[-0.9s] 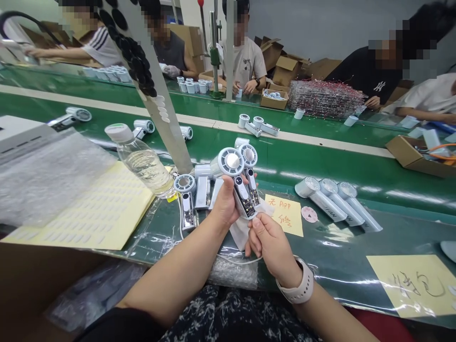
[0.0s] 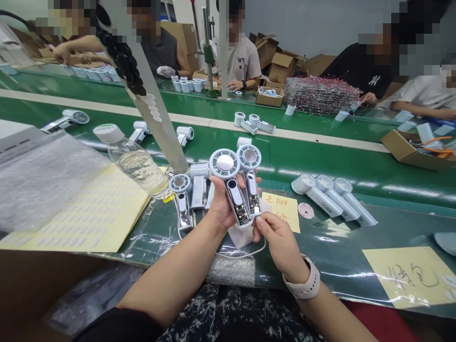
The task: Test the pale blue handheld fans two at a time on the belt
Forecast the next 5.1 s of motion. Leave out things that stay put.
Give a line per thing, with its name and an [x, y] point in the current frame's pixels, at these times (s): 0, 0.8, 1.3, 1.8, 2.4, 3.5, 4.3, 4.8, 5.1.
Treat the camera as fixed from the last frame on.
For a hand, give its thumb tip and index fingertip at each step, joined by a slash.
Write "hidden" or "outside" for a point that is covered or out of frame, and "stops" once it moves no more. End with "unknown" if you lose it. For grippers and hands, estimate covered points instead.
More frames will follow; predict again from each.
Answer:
pale blue handheld fan: [232, 185] [243, 189] [260, 203] [261, 204] [261, 205] [263, 206] [256, 198] [239, 177] [228, 172]
pale blue handheld fan: [250, 176] [259, 180] [285, 186] [286, 189] [285, 189] [288, 189] [275, 186] [252, 178] [243, 170]
clear plastic water bottle: [133, 161] [133, 161] [133, 161] [133, 161] [133, 161] [133, 161] [133, 161] [130, 170] [130, 159]
left hand: [215, 174]/[242, 189] [227, 175]/[252, 187] [250, 194]/[275, 217] [252, 194]/[274, 229] [250, 194]/[270, 229] [250, 196]/[270, 218] [246, 184]/[274, 212] [247, 173]/[255, 170] unknown
right hand: [255, 217]/[257, 234] [269, 219]/[268, 214] [257, 213]/[271, 223] [264, 211]/[273, 222] [261, 212]/[272, 220] [256, 222]/[274, 221] [269, 205]/[271, 211] [118, 181]/[149, 138] [98, 182]/[140, 139]

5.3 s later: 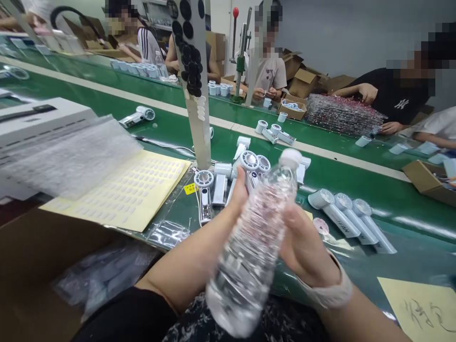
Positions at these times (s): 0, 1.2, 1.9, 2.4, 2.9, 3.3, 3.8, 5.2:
pale blue handheld fan: [248, 169] [256, 180] [260, 184] [263, 186] [279, 200] [278, 198] [280, 201] [280, 204]
pale blue handheld fan: [263, 168] [266, 181] [270, 185] [274, 187] [298, 192] [295, 196] [300, 196] [301, 196]
clear plastic water bottle: [253, 247] [320, 244] [171, 160] [173, 154] stops
small white wiping cloth: hidden [260, 237] [260, 237] [260, 237] [288, 221] [288, 223] [288, 224] [289, 228]
left hand: [256, 166]/[275, 178] [240, 169]/[264, 178] unknown
right hand: [279, 203]/[256, 198] [332, 205]/[312, 208] [155, 172]/[173, 147] [278, 224]/[276, 230] [291, 204]/[287, 208] [289, 209]/[286, 212] [291, 213]/[287, 215] [292, 212]/[285, 212]

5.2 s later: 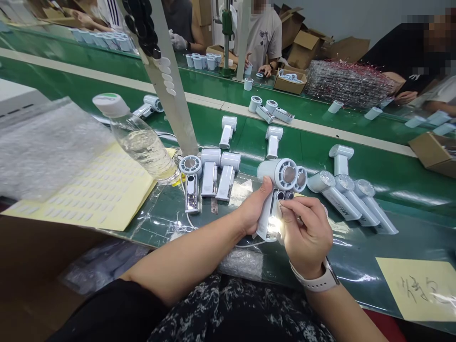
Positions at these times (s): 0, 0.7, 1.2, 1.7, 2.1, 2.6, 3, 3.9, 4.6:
pale blue handheld fan: [273, 195] [269, 187] [225, 158] [259, 184] [261, 179] [252, 164] [249, 204] [315, 219] [294, 218]
pale blue handheld fan: [298, 184] [268, 166] [246, 153] [276, 180] [276, 176] [270, 162] [360, 225] [355, 251] [349, 252]
pale blue handheld fan: [341, 159] [341, 159] [341, 159] [348, 158] [298, 139] [285, 180] [295, 191] stops
pale blue handheld fan: [274, 141] [274, 141] [274, 141] [274, 141] [284, 134] [291, 155] [305, 198] stops
small white wiping cloth: [282, 223] [270, 223] [258, 216] stops
left hand: [266, 172]/[297, 187] [263, 167]/[282, 184] [203, 141]/[239, 163] [247, 164]/[267, 188] [252, 161]/[269, 182] [252, 156]/[266, 165] [254, 214]/[260, 209] [338, 262]/[319, 227] [312, 240]/[298, 219]
right hand: [286, 204]/[278, 205] [271, 218]/[264, 224] [275, 184]/[271, 175] [329, 150]/[331, 147] [282, 152]/[286, 149] [270, 199]/[270, 187] [345, 250]/[326, 219] [352, 274]/[331, 248] [345, 262]/[329, 255]

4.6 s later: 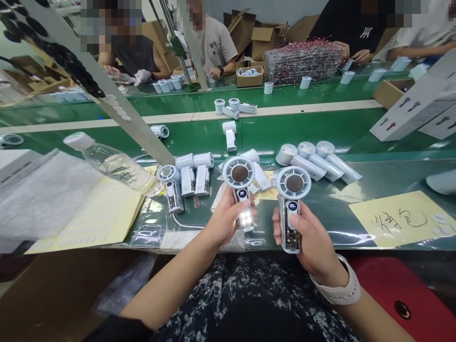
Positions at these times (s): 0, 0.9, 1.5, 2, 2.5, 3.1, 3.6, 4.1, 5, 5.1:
pale blue handheld fan: [242, 190] [245, 192] [251, 197] [256, 203] [250, 203] [263, 210] [255, 239] [168, 189] [336, 171] [393, 167]
pale blue handheld fan: [291, 204] [289, 198] [294, 194] [294, 197] [302, 210] [295, 209] [305, 239] hidden [379, 170] [428, 173]
left hand: [254, 201]/[249, 190] [254, 202]/[252, 194] [254, 210]/[250, 194] [264, 235]/[263, 196] [248, 207]/[261, 202] [260, 218]/[258, 203] [262, 235]/[268, 217] [205, 207]/[204, 178] [279, 187]/[273, 163] [243, 161]/[238, 149]
right hand: [287, 212]/[279, 212] [287, 207]/[279, 210] [303, 199]/[287, 207] [306, 201]/[289, 201] [310, 200]/[290, 204] [300, 200]/[290, 194] [279, 251]/[290, 213] [364, 237]/[354, 206] [331, 198]/[365, 159] [385, 189]/[412, 169]

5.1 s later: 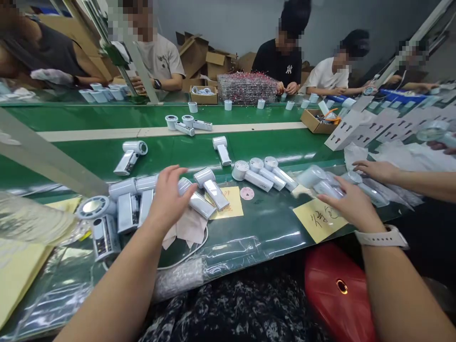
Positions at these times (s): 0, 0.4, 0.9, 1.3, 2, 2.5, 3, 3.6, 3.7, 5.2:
pale blue handheld fan: [313, 181] [320, 186] [328, 193] stops
pale blue handheld fan: [211, 187] [211, 187] [211, 187] [184, 180] [186, 180] [193, 180] [185, 181] [197, 183] [193, 183] [220, 200]
pale blue handheld fan: [195, 198] [190, 195] [156, 193] [142, 193] [150, 192] [156, 192] [128, 202] [142, 203] [138, 202] [158, 215]
pale blue handheld fan: [222, 150] [222, 150] [222, 150] [204, 196] stops
white charging cable: [182, 259] [182, 259] [182, 259] [182, 259] [180, 269] [179, 274] [158, 280] [165, 284] [168, 280] [168, 279]
left hand: [198, 186]/[192, 173] [189, 188]/[173, 171] [153, 173]/[179, 190] [136, 176]/[170, 180] [143, 176]/[169, 184] [150, 178]/[176, 185] [115, 192]/[165, 197] [124, 198]/[175, 201] [120, 195]/[170, 201] [142, 193]/[180, 213]
right hand: [315, 196]/[328, 178] [311, 172]/[319, 162] [215, 159]/[218, 155] [195, 210]/[184, 202] [203, 229]/[210, 221] [200, 231]/[204, 212] [171, 240]/[179, 252] [181, 232]/[184, 250] [175, 239]/[180, 255] [204, 223]/[206, 207]

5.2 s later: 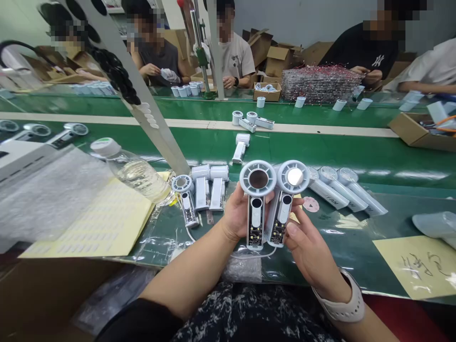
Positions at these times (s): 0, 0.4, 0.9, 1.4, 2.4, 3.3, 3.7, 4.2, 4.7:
pale blue handheld fan: [286, 199] [294, 203] [298, 207] [315, 217] [298, 228] [267, 233] [269, 251] [275, 242] [287, 243]
pale blue handheld fan: [256, 201] [267, 204] [262, 206] [244, 218] stops
left hand: [241, 178]/[264, 203] [252, 181]/[280, 208] [264, 192]/[271, 198] [177, 188]/[179, 177] [128, 182]/[122, 184] [270, 221]/[272, 200] [51, 170]/[43, 169] unknown
right hand: [284, 220]/[278, 204] [292, 223]/[284, 204] [302, 227]/[291, 213] [299, 246]/[293, 227] [287, 257]/[284, 235] [267, 269]/[260, 235] [270, 278]/[263, 244] [272, 262]/[265, 239] [283, 256]/[279, 236]

